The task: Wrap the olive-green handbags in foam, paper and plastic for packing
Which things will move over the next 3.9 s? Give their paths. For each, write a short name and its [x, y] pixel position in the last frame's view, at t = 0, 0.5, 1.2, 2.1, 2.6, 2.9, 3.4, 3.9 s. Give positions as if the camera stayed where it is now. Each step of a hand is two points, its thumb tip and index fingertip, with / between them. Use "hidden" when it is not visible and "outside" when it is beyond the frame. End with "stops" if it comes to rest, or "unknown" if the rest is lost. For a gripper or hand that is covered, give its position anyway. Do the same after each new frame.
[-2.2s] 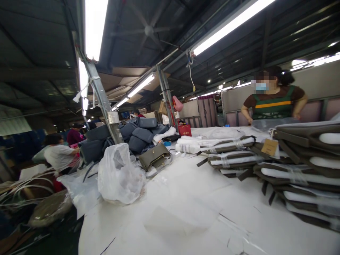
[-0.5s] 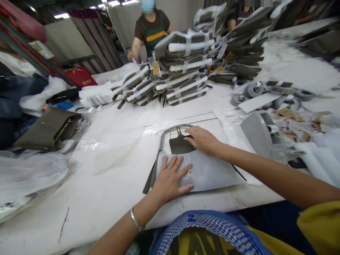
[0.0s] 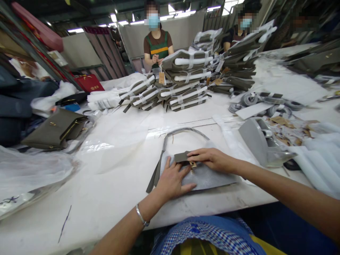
olive-green handbag with paper cover: [192, 168] [193, 170] [193, 169] [194, 167] [195, 166] [195, 168] [194, 172] [196, 175]
white foam roll: hidden hidden hidden hidden [314, 164] [319, 177] outside [213, 225]
left hand: [196, 186]/[193, 165] [196, 189]/[190, 168] [193, 192]/[203, 185] unknown
right hand: [199, 159]/[188, 160] [205, 171]/[189, 168] [194, 174]/[193, 175] [228, 128]/[224, 128] [317, 170]/[328, 167] [316, 180]/[320, 178] outside [244, 237]/[226, 222]

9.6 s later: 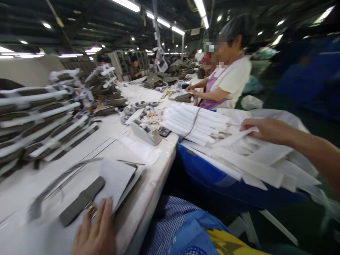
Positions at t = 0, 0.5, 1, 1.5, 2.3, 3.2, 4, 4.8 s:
olive-green handbag with paper cover: [90, 204] [79, 218] [83, 220] [72, 227] [81, 217] stops
flat white foam pad: [236, 137] [54, 231] [83, 219] [88, 215] [83, 213] [82, 212] [82, 218] [85, 215]
left hand: [102, 229]/[101, 208] [98, 234]/[103, 208] [105, 225]/[104, 209] [88, 253]/[96, 228] [81, 244]/[86, 216] [92, 236]/[85, 211] [92, 232]/[99, 201] [93, 229]/[98, 202]
right hand: [249, 134]/[243, 134] [103, 193]/[77, 203] [103, 206]/[78, 219] [108, 205]/[81, 218] [122, 220]/[109, 229] [125, 194]/[118, 192] [119, 193]/[101, 198] [128, 193]/[116, 194]

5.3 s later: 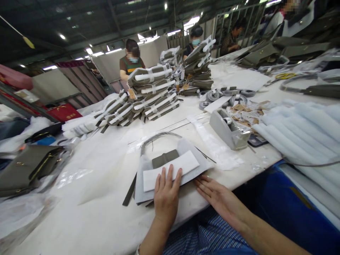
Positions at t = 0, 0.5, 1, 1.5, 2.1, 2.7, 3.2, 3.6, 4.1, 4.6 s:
olive-green handbag with paper cover: [170, 170] [165, 174] [158, 175] [157, 171] [157, 171] [159, 170] [159, 170] [167, 173] [161, 184] [163, 191]
flat white foam pad: [171, 169] [166, 171] [156, 171] [154, 169] [155, 169] [155, 169] [156, 169] [169, 172] [161, 185] [163, 194]
strip of clear tape: hidden hidden hidden hidden hidden [211, 220] [211, 218] [199, 227] [195, 227] hidden
left hand: [172, 184]/[181, 170] [172, 186]/[176, 172] [163, 183]/[161, 171] [160, 182]/[158, 169] [160, 181]/[159, 168] [162, 181]/[160, 168] [162, 181]/[161, 168] [170, 185]/[177, 174] [167, 198]/[174, 186] [169, 207]/[173, 194]
right hand: [206, 182]/[202, 176] [192, 191]/[187, 170] [207, 175]/[199, 171] [226, 150]/[222, 152] [221, 155]/[218, 155] [188, 186]/[185, 168] [187, 191]/[177, 180] [192, 204]/[184, 203] [187, 195]/[174, 190] [164, 157]/[168, 151]

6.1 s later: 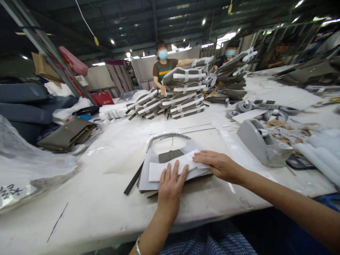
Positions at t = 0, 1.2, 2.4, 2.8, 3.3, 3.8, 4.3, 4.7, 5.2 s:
strip of clear tape: hidden [204, 176] [204, 170] [207, 177] [210, 187] [214, 196] [213, 198] [202, 172] [200, 170]
left hand: [180, 179]/[187, 166] [196, 182]/[203, 171] [196, 181]/[203, 170] [194, 181]/[203, 170] [192, 181]/[202, 171] [194, 181]/[203, 171] [196, 182]/[204, 172] [196, 181]/[199, 177] [195, 180]/[198, 176]
right hand: [207, 163]/[193, 162] [208, 180]/[197, 171] [212, 170]/[205, 165] [211, 189]/[204, 186] [226, 204]/[216, 204] [220, 193]/[209, 192] [220, 200]/[210, 198] [204, 165]/[199, 166] [196, 162]/[196, 161]

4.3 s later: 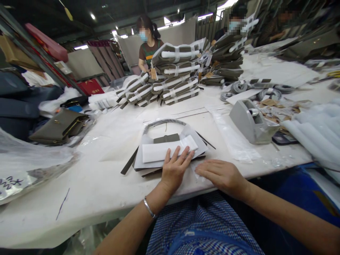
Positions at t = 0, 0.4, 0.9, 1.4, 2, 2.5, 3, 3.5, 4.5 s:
strip of clear tape: [199, 174] [191, 152] [191, 152] [192, 148] [192, 148] [191, 148] [192, 147] [192, 147] [189, 148]
right hand: [205, 175]/[197, 174] [193, 146]/[189, 148] [187, 145]/[187, 143] [193, 139]/[191, 138] [270, 107]/[269, 114] [268, 101]/[268, 107] [284, 138]/[282, 142] [291, 147]/[285, 145] [192, 148]/[195, 145]

